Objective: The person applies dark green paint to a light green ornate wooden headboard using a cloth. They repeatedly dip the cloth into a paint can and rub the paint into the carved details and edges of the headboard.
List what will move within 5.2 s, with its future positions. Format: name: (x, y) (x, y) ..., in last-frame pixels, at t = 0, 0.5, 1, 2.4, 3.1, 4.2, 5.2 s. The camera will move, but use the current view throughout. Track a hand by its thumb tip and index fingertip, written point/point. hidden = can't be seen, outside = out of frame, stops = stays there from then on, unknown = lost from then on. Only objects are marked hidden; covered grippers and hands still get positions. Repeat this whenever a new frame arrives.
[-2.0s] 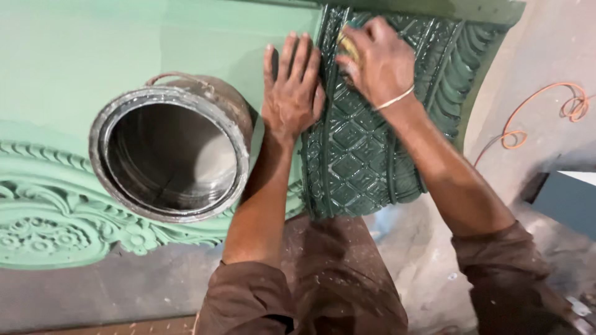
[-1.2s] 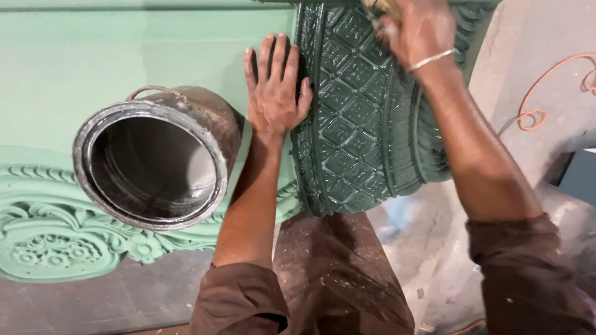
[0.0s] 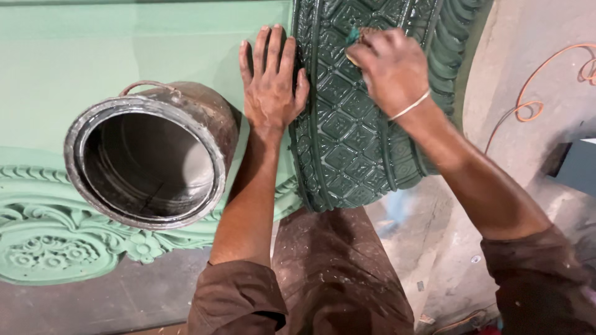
yellow, teal and brown patterned cloth: (357, 45) (374, 68) (337, 60) (322, 73) (319, 102) (324, 133) (308, 154)
left hand: (300, 70)/(288, 36) (302, 69)/(288, 35) (299, 69)/(286, 35) (291, 71)/(285, 34) (287, 68)/(281, 33) (281, 71)/(272, 42) (287, 151)/(271, 125)
right hand: (369, 58)/(357, 45) (372, 66)/(373, 46) (346, 76)/(347, 48) (322, 83)/(328, 64) (325, 123)/(317, 101) (328, 140)/(330, 110) (329, 166)/(311, 148)

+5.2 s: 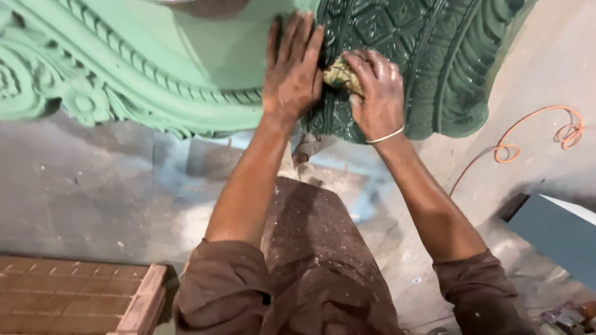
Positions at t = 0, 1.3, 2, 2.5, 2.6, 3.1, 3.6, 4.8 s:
yellow, teal and brown patterned cloth: (342, 76) (363, 83) (321, 103) (341, 133) (362, 142) (378, 107) (369, 114) (384, 94)
left hand: (317, 69)/(316, 26) (300, 45)/(298, 16) (300, 44)/(299, 17) (300, 42)/(300, 11) (300, 43)/(300, 11) (303, 45)/(304, 18) (314, 54)/(319, 15) (316, 51)/(315, 12)
right hand: (356, 101)/(352, 67) (352, 109)/(364, 73) (324, 125)/(332, 99) (342, 149)/(346, 127) (359, 153)/(364, 131) (378, 118)/(385, 96) (368, 127)/(377, 110) (383, 86)/(392, 73)

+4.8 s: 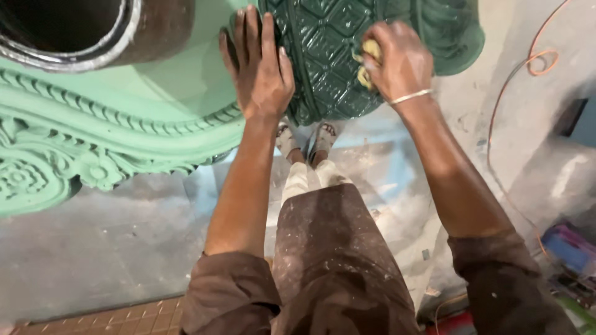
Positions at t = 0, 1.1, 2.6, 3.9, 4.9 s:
yellow, teal and brown patterned cloth: (369, 61) (350, 4) outside (347, 10) outside
left hand: (285, 50)/(268, 13) (287, 51)/(271, 13) (291, 54)/(272, 16) outside outside
right hand: (365, 53)/(368, 37) (351, 18)/(343, 3) outside (362, 24)/outside outside

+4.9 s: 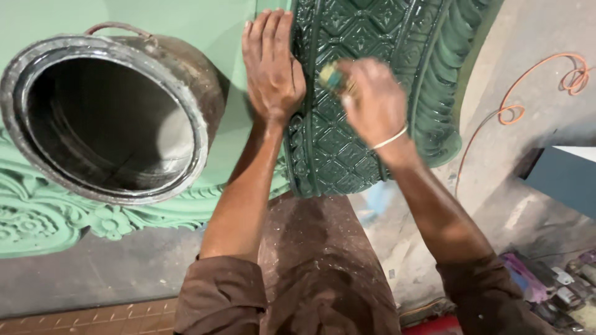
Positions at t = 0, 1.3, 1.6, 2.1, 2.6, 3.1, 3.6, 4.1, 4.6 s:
yellow, teal and brown patterned cloth: (335, 79) (341, 7) outside (379, 43) (425, 3) (427, 5) (392, 58) (361, 64) (430, 5)
left hand: (292, 57)/(284, 10) (301, 59)/(294, 19) (301, 59)/(294, 18) (303, 60)/(294, 17) (302, 55)/(295, 14) (303, 56)/(296, 16) (307, 54)/(298, 13) (306, 51)/(298, 10) (310, 54)/(304, 12)
right hand: (342, 91)/(343, 58) (332, 19)/outside (333, 14)/outside (382, 47)/(398, 23) (422, 13)/outside (429, 7)/outside (398, 54)/(407, 30) (368, 66)/(384, 48) (410, 25)/outside

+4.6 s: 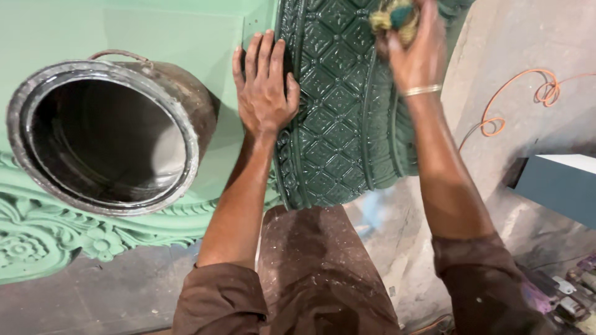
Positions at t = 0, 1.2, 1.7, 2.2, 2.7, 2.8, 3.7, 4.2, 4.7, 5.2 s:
yellow, teal and brown patterned cloth: (395, 20) outside outside outside outside (380, 3) (365, 163) (362, 192) (344, 212) (375, 185)
left hand: (289, 77)/(279, 41) (292, 73)/(279, 36) (289, 69)/(277, 32) (290, 68)/(279, 30) (294, 74)/(285, 39) (295, 76)/(285, 42) (281, 185)/(269, 165) (261, 186)/(233, 171) (262, 186)/(235, 168) (263, 185)/(237, 167)
right hand: (380, 40)/(401, 6) (362, 21)/outside outside outside (427, 11)/outside (395, 21)/outside (364, 165)/(367, 149) (365, 192)/(361, 178) (345, 205)/(337, 196) (372, 188)/(372, 174)

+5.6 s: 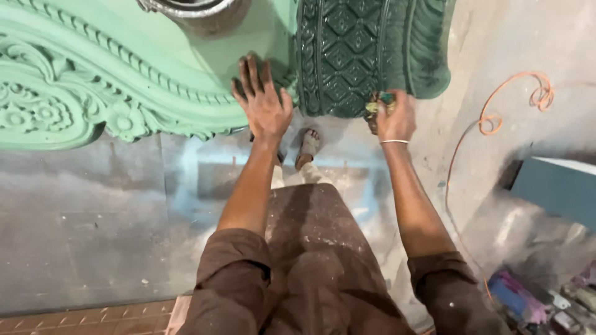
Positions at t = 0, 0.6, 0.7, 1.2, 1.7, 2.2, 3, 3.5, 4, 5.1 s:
yellow, teal and brown patterned cloth: (378, 109) (330, 111) (340, 113) (367, 120) (383, 137) (324, 180) (119, 266) (97, 293) outside (46, 302)
left hand: (281, 93)/(262, 63) (280, 118)/(268, 91) (288, 133)/(280, 112) (363, 144)/(353, 126) (355, 165)/(335, 145) (291, 188)/(283, 181) (115, 312)/(73, 301) outside/(9, 303) outside outside
right hand: (372, 113)/(387, 99) (329, 118)/(329, 96) (337, 115)/(336, 94) (386, 134)/(377, 92) (387, 140)/(387, 113) (335, 169)/(329, 143) (148, 238)/(126, 209) (105, 242)/(92, 231) (10, 310)/outside (126, 130)/(25, 34)

